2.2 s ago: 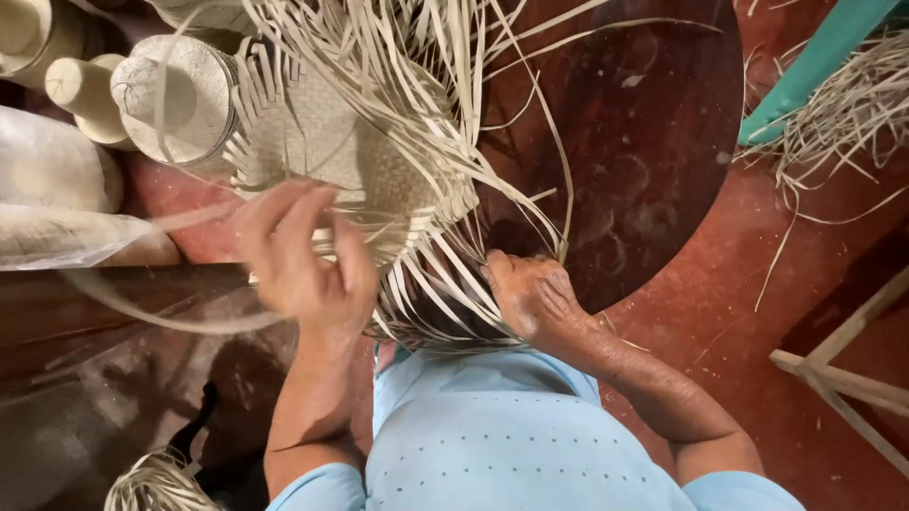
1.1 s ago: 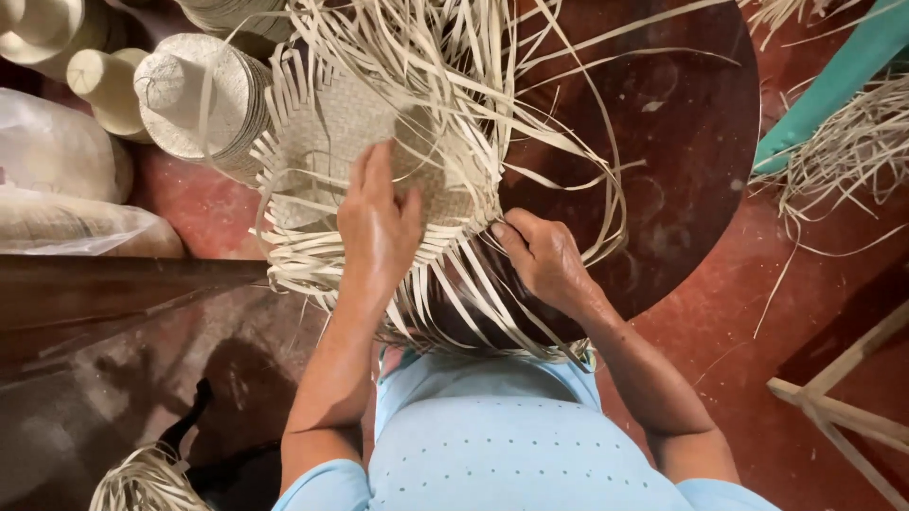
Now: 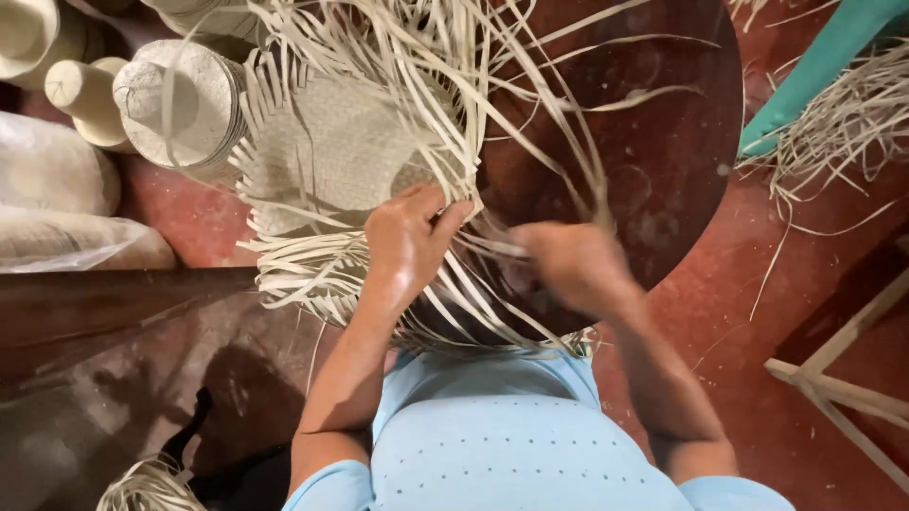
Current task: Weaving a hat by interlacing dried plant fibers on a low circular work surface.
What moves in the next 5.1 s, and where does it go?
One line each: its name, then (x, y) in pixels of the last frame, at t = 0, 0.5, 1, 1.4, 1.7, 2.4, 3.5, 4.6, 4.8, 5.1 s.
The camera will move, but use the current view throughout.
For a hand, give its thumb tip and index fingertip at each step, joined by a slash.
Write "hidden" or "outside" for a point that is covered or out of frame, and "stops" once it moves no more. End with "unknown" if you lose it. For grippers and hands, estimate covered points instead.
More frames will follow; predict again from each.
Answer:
partly woven straw hat: (362, 159) (357, 159) (402, 166) (454, 164) (519, 134) (481, 130) (461, 138) (455, 131) (440, 124) (426, 135)
left hand: (478, 217)/(443, 230) (482, 204)/(443, 225) (354, 181)/(327, 153) (376, 180)/(346, 153) (435, 70)/(433, 52) (469, 166)/(503, 134) (453, 274)/(471, 221) (417, 235)/(423, 226) (480, 232)/(485, 193) (532, 219)/(490, 198)
right hand: (519, 246)/(527, 254) (506, 186)/(480, 188) (506, 184)/(504, 185) (577, 169)/(566, 148) (638, 210)/(639, 156) (579, 166)/(592, 129) (478, 275)/(471, 280) (468, 271)/(470, 286) (461, 282)/(461, 290) (442, 284)/(441, 279)

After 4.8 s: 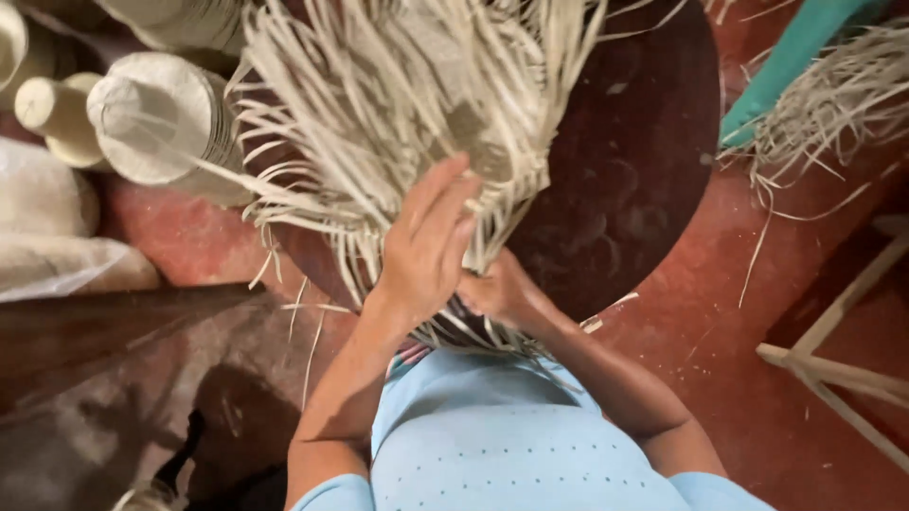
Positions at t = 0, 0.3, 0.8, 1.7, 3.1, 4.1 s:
partly woven straw hat: (426, 121) (413, 131) (421, 146) (369, 148) (301, 146) (423, 175)
small bunch of loose fiber strips: hidden hidden hidden hidden (517, 100) (606, 153)
left hand: (473, 224)/(476, 184) (524, 211)/(480, 193) (455, 203)/(441, 176) (452, 225)/(404, 241) (227, 176)/(240, 147) (542, 270)/(533, 239)
right hand: (456, 279)/(456, 288) (436, 282)/(435, 277) (458, 314)/(454, 265) (427, 283)/(428, 272) (471, 123)/(466, 126) (517, 176)/(517, 140)

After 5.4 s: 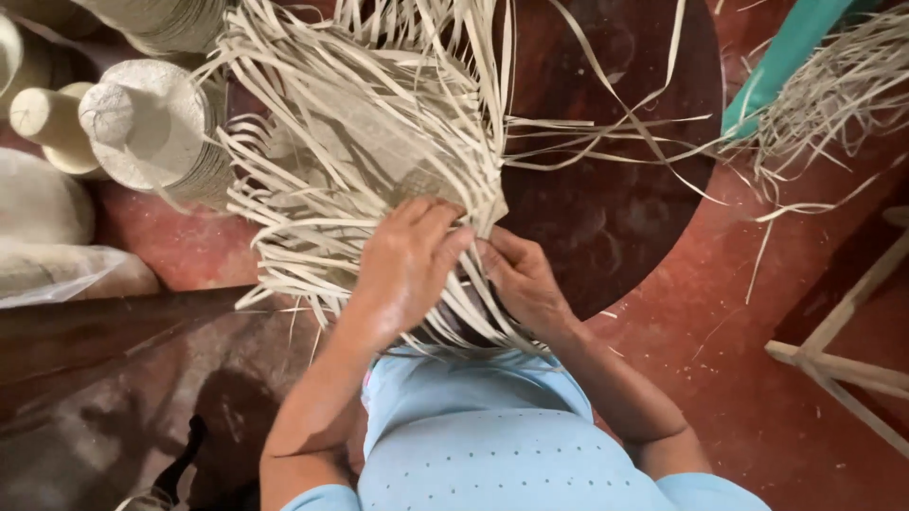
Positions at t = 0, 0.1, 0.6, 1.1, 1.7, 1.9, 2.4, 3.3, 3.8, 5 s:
partly woven straw hat: (384, 163) (373, 163) (360, 163) (358, 163) (384, 164) (415, 179) (463, 163) (483, 132) (484, 140) (492, 145)
left hand: (477, 240)/(462, 226) (470, 230)/(444, 239) (464, 214)/(430, 217) (457, 214)/(434, 219) (507, 233)/(487, 251) (546, 283)/(534, 295) (389, 258)/(396, 247) (467, 137)/(474, 151) (498, 154)/(489, 132) (240, 194)/(108, 204)
right hand: (477, 243)/(467, 252) (461, 252)/(448, 252) (438, 268)/(430, 265) (460, 211)/(449, 190) (485, 177)/(469, 159) (501, 134)/(485, 119) (588, 24)/(570, 17) (500, 197)/(515, 221) (531, 148)/(506, 127) (523, 146)/(515, 138)

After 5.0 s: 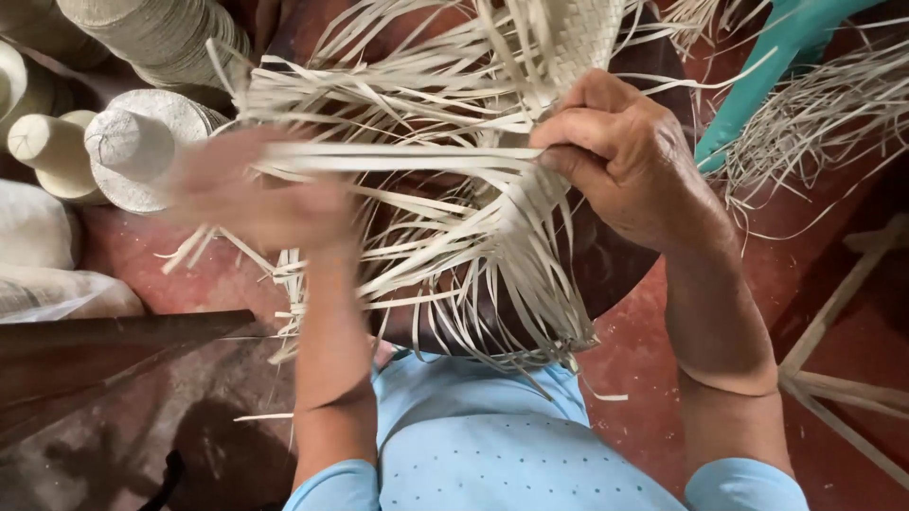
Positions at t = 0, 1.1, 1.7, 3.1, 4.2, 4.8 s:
partly woven straw hat: (511, 149) (527, 145) (534, 143) (527, 156) (502, 160) (484, 157)
left hand: (285, 190)/(176, 190) (496, 93)/(503, 117) (500, 189)/(505, 194) (512, 196)/(520, 210) (490, 186)/(505, 197) (468, 207)/(471, 210)
right hand: (536, 152)/(529, 145) (535, 152)/(537, 124) (577, 153)/(605, 98) (481, 161)/(489, 171) (479, 156)/(497, 177) (523, 194)/(526, 156)

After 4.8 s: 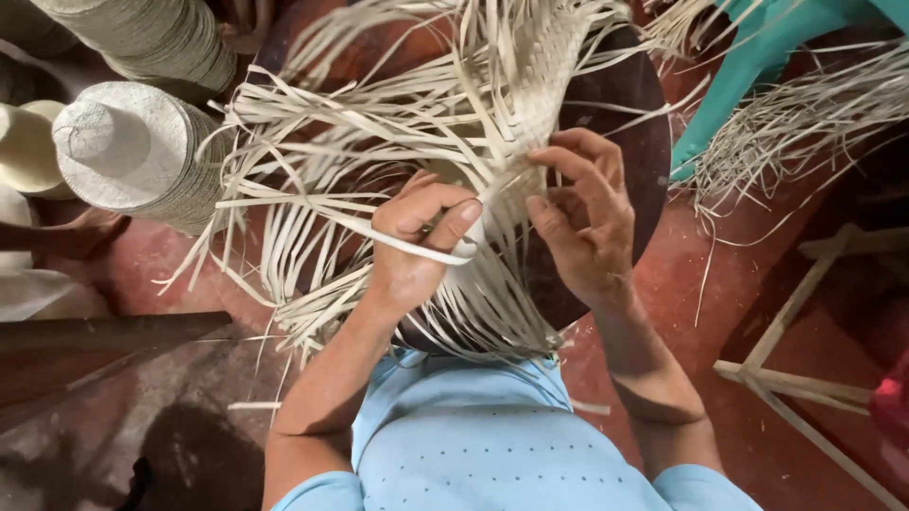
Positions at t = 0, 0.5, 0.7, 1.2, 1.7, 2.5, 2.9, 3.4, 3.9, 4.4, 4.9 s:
left hand: (481, 202)/(483, 205) (481, 200)/(479, 192) (484, 199)/(486, 190) (508, 209)/(492, 203) (494, 195)/(497, 197) (499, 192)/(510, 202) (505, 187)/(509, 192) (511, 194)/(508, 197) (504, 188)/(511, 196) (505, 185)/(511, 178) (501, 176)/(513, 189)
right hand: (532, 191)/(535, 156) (518, 240)/(512, 245) (505, 254)/(512, 246) (519, 201)/(483, 186) (490, 165)/(510, 167) (504, 243)/(538, 256) (547, 242)/(552, 262) (548, 233)/(543, 253) (534, 177)/(515, 100) (487, 164)/(515, 161) (525, 216)/(545, 228)

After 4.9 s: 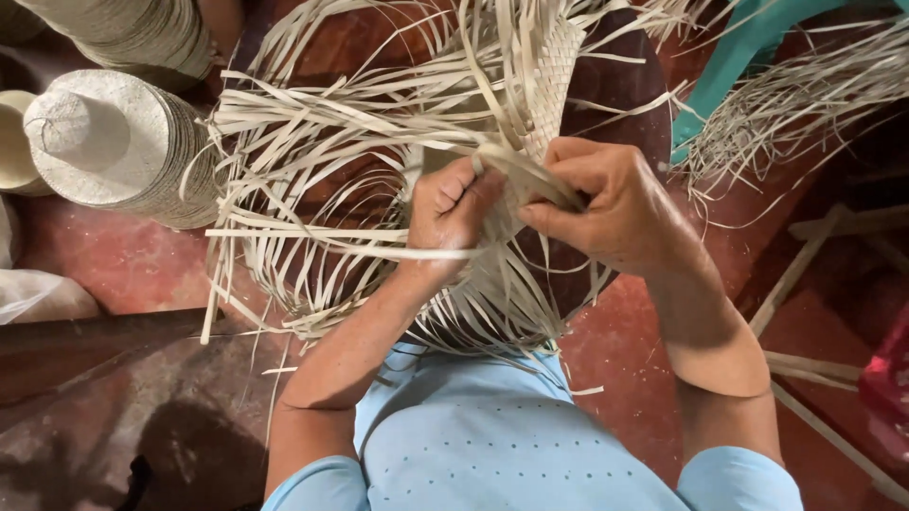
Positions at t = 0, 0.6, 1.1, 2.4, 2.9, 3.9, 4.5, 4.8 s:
left hand: (497, 174)/(510, 186) (520, 177)/(513, 198) (531, 194)/(525, 186) (504, 176)/(504, 194) (512, 167)/(510, 186) (507, 178)/(518, 148) (514, 170)/(524, 175) (525, 169)/(527, 170)
right hand: (523, 217)/(544, 229) (544, 229)/(556, 244) (550, 186)/(533, 196) (520, 181)/(532, 179) (482, 251)/(494, 212) (518, 255)/(561, 188) (517, 253)/(557, 175) (532, 255)/(543, 258)

